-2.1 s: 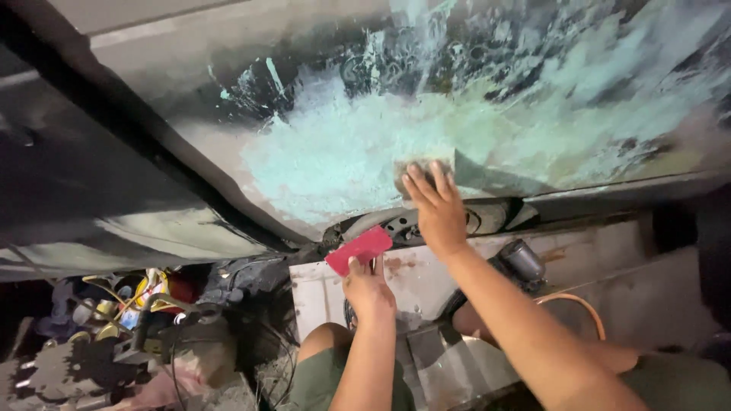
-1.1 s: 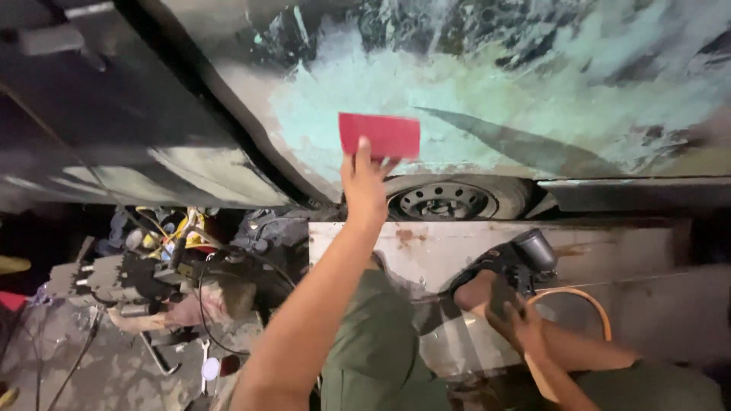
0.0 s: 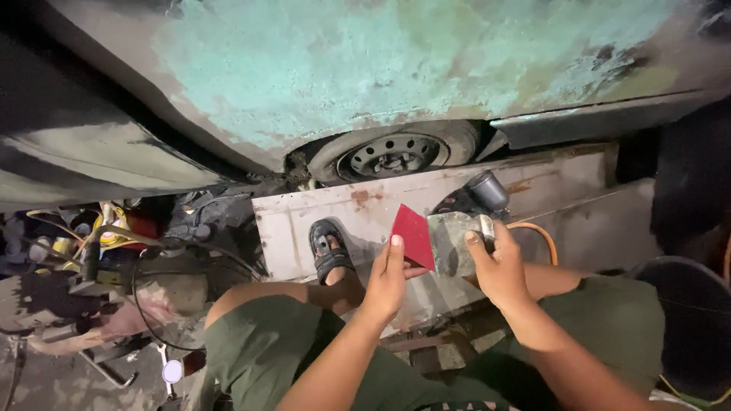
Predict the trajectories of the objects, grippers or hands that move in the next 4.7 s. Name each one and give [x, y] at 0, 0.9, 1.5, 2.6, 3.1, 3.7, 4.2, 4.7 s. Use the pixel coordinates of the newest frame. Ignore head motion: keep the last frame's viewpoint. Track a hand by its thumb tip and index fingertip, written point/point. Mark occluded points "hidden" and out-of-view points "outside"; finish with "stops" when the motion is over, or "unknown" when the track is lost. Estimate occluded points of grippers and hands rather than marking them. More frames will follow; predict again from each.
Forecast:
red plastic spreader: [412, 239] [406, 246] [405, 239] [406, 241] [408, 240] [404, 241] [393, 238] [419, 253]
metal putty scraper: [459, 243] [442, 252] [436, 277] [475, 252] [454, 272] [458, 270] [482, 256] [473, 247]
left hand: [395, 232]/[398, 230] [395, 244]/[409, 251] [356, 238]/[393, 247] [395, 242]/[405, 236] [396, 244]/[407, 239] [393, 245]/[405, 239] [379, 240]/[387, 230] [414, 258]/[427, 254]
right hand: [468, 231]/[476, 221] [454, 243]/[471, 220] [443, 256]/[451, 234] [491, 238]/[489, 230] [466, 261]/[466, 252] [472, 264]/[478, 268] [497, 246]/[495, 246] [489, 232]/[484, 233]

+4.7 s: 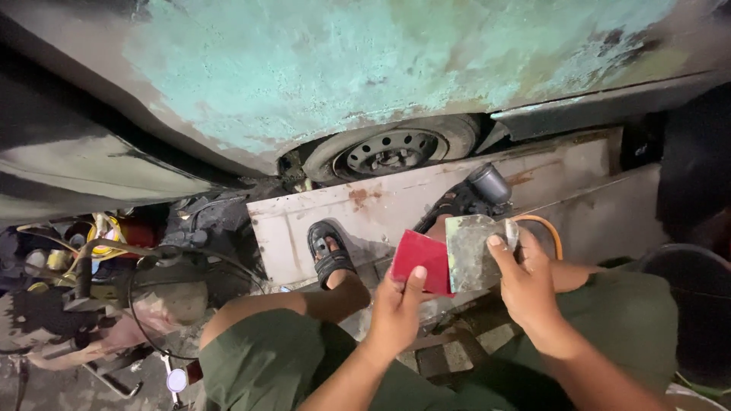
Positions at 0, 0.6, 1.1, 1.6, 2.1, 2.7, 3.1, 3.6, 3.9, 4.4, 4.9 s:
red plastic spreader: [423, 263] [429, 270] [425, 286] [420, 288] [421, 277] [424, 274] [422, 265] [427, 265] [425, 261] [408, 252] [439, 265]
metal putty scraper: [480, 251] [516, 245] [487, 261] [489, 277] [472, 303] [472, 309] [462, 340] [484, 268] [471, 293] [473, 267] [511, 224]
left hand: [418, 269]/[432, 262] [427, 281]/[441, 266] [435, 300]/[435, 281] [408, 288]/[420, 280] [415, 279]/[424, 274] [419, 278]/[423, 275] [410, 267]/[417, 260] [413, 268]/[418, 264] [405, 272]/[414, 265] [392, 251]/[400, 244] [425, 267]/[437, 265]
right hand: [496, 236]/[491, 236] [536, 224]/[534, 211] [499, 243]/[504, 228] [496, 262]/[498, 249] [473, 289]/[482, 259] [479, 293]/[496, 298] [473, 322]/[488, 323] [502, 261]/[510, 242] [490, 277]/[493, 274] [495, 289]/[485, 264] [521, 236]/[538, 212]

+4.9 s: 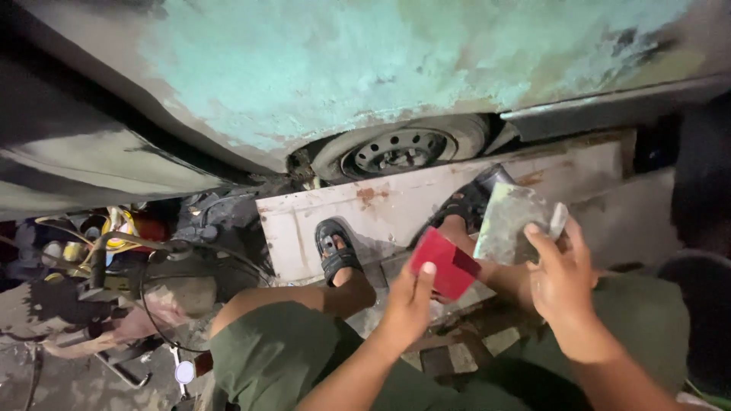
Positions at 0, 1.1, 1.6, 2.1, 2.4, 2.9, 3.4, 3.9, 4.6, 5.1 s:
red plastic spreader: [443, 264] [430, 251] [443, 273] [446, 279] [444, 259] [431, 266] [426, 252] [407, 247] [440, 268] [412, 245]
metal putty scraper: [517, 225] [490, 240] [502, 243] [490, 260] [493, 250] [508, 240] [458, 278] [500, 257] [543, 233] [502, 281]
left hand: [430, 265]/[441, 264] [430, 266]/[430, 270] [435, 278]/[424, 283] [437, 275]/[432, 256] [447, 280]/[445, 251] [420, 269]/[427, 263] [416, 261]/[429, 246] [401, 262]/[399, 266] [434, 281]/[430, 277] [402, 254]/[403, 239]
right hand: [527, 236]/[544, 214] [504, 236]/[505, 223] [514, 242]/[517, 224] [498, 260]/[502, 242] [503, 253]/[509, 236] [524, 253]/[519, 229] [475, 298]/[456, 287] [508, 269]/[512, 271] [559, 244]/[556, 240] [505, 289]/[495, 285]

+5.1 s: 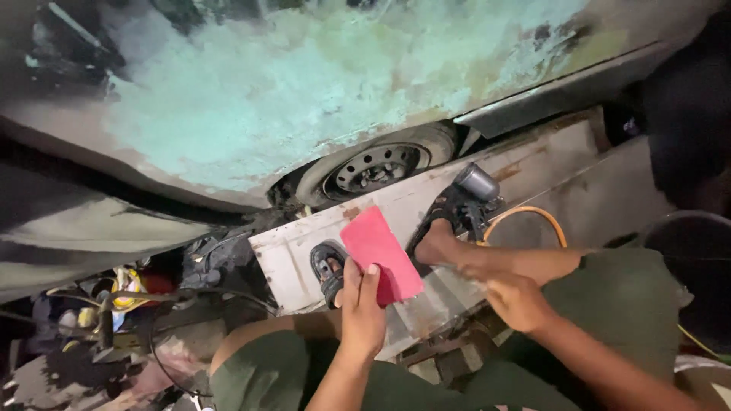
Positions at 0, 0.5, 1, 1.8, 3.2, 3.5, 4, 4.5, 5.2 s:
red plastic spreader: [382, 257] [426, 263] [387, 255] [386, 227] [378, 240] [409, 249] [397, 265] [372, 255] [401, 264]
metal putty scraper: [477, 276] [471, 238] [525, 157] [592, 41] [461, 228] [447, 240] [443, 243] [468, 253] [500, 216]
left hand: [372, 267]/[373, 253] [417, 287]/[416, 265] [378, 264]/[380, 255] [379, 236]/[379, 240] [368, 253]/[369, 240] [400, 269]/[392, 274] [383, 264]/[391, 268] [363, 265]/[371, 267] [397, 276]/[390, 277]
right hand: [481, 284]/[472, 281] [482, 236]/[485, 240] [540, 159]/[537, 157] [591, 54]/[588, 46] [463, 238]/[469, 236] [448, 232]/[459, 233] [453, 251]/[445, 238] [472, 260]/[480, 270] [513, 221]/[513, 224]

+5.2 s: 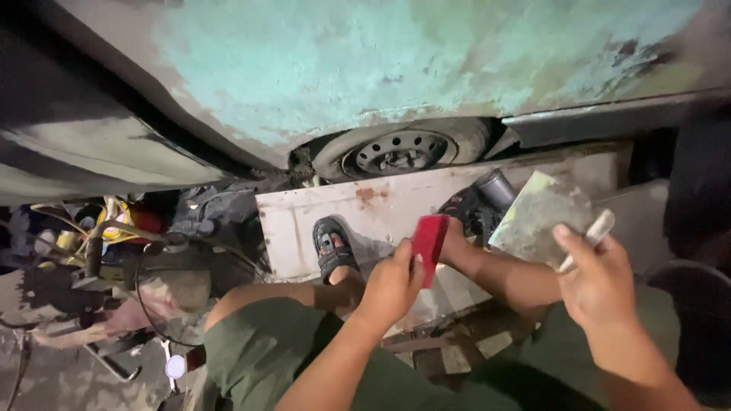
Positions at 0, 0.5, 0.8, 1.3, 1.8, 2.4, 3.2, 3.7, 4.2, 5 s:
red plastic spreader: [428, 249] [380, 224] [409, 232] [424, 253] [388, 228] [432, 258] [415, 240] [453, 247] [430, 259] [432, 262]
metal putty scraper: [547, 223] [494, 277] [479, 256] [512, 234] [483, 254] [486, 207] [502, 262] [493, 251] [520, 228] [469, 292]
left hand: [422, 260]/[413, 259] [371, 234]/[374, 246] [404, 249]/[395, 259] [414, 255]/[416, 260] [383, 242]/[382, 252] [417, 276]/[413, 277] [408, 253]/[405, 267] [435, 279]/[426, 296] [426, 272]/[415, 272] [427, 270]/[433, 256]
right hand: [561, 230]/[559, 233] [487, 279]/[490, 270] [490, 275]/[485, 258] [509, 243]/[514, 240] [486, 268]/[504, 289] [495, 215]/[496, 216] [510, 271]/[501, 261] [501, 252]/[508, 260] [530, 235]/[525, 226] [487, 329]/[467, 293]

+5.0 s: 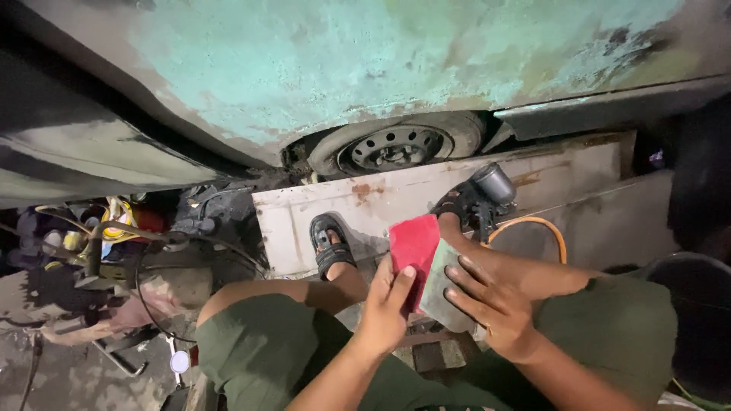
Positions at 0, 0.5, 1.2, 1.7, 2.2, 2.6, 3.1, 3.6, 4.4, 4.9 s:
red plastic spreader: [415, 258] [396, 256] [421, 261] [445, 277] [421, 262] [422, 264] [412, 247] [431, 259] [370, 215] [368, 197]
metal putty scraper: [450, 288] [449, 268] [476, 252] [496, 232] [465, 282] [453, 293] [489, 258] [484, 232] [481, 167] [447, 104]
left hand: [408, 267]/[417, 252] [389, 267]/[392, 271] [415, 276]/[404, 282] [425, 297]/[426, 274] [411, 265]/[423, 254] [413, 269]/[423, 254] [407, 268]/[397, 276] [407, 270]/[410, 266] [362, 223]/[353, 218] [360, 205]/[362, 199]
right hand: [467, 325]/[448, 289] [464, 279]/[458, 262] [483, 255]/[508, 270] [507, 234]/[503, 228] [493, 316]/[466, 281] [466, 315]/[454, 298] [494, 268]/[503, 285] [489, 235]/[492, 234] [495, 175]/[490, 173] [460, 102]/[462, 91]

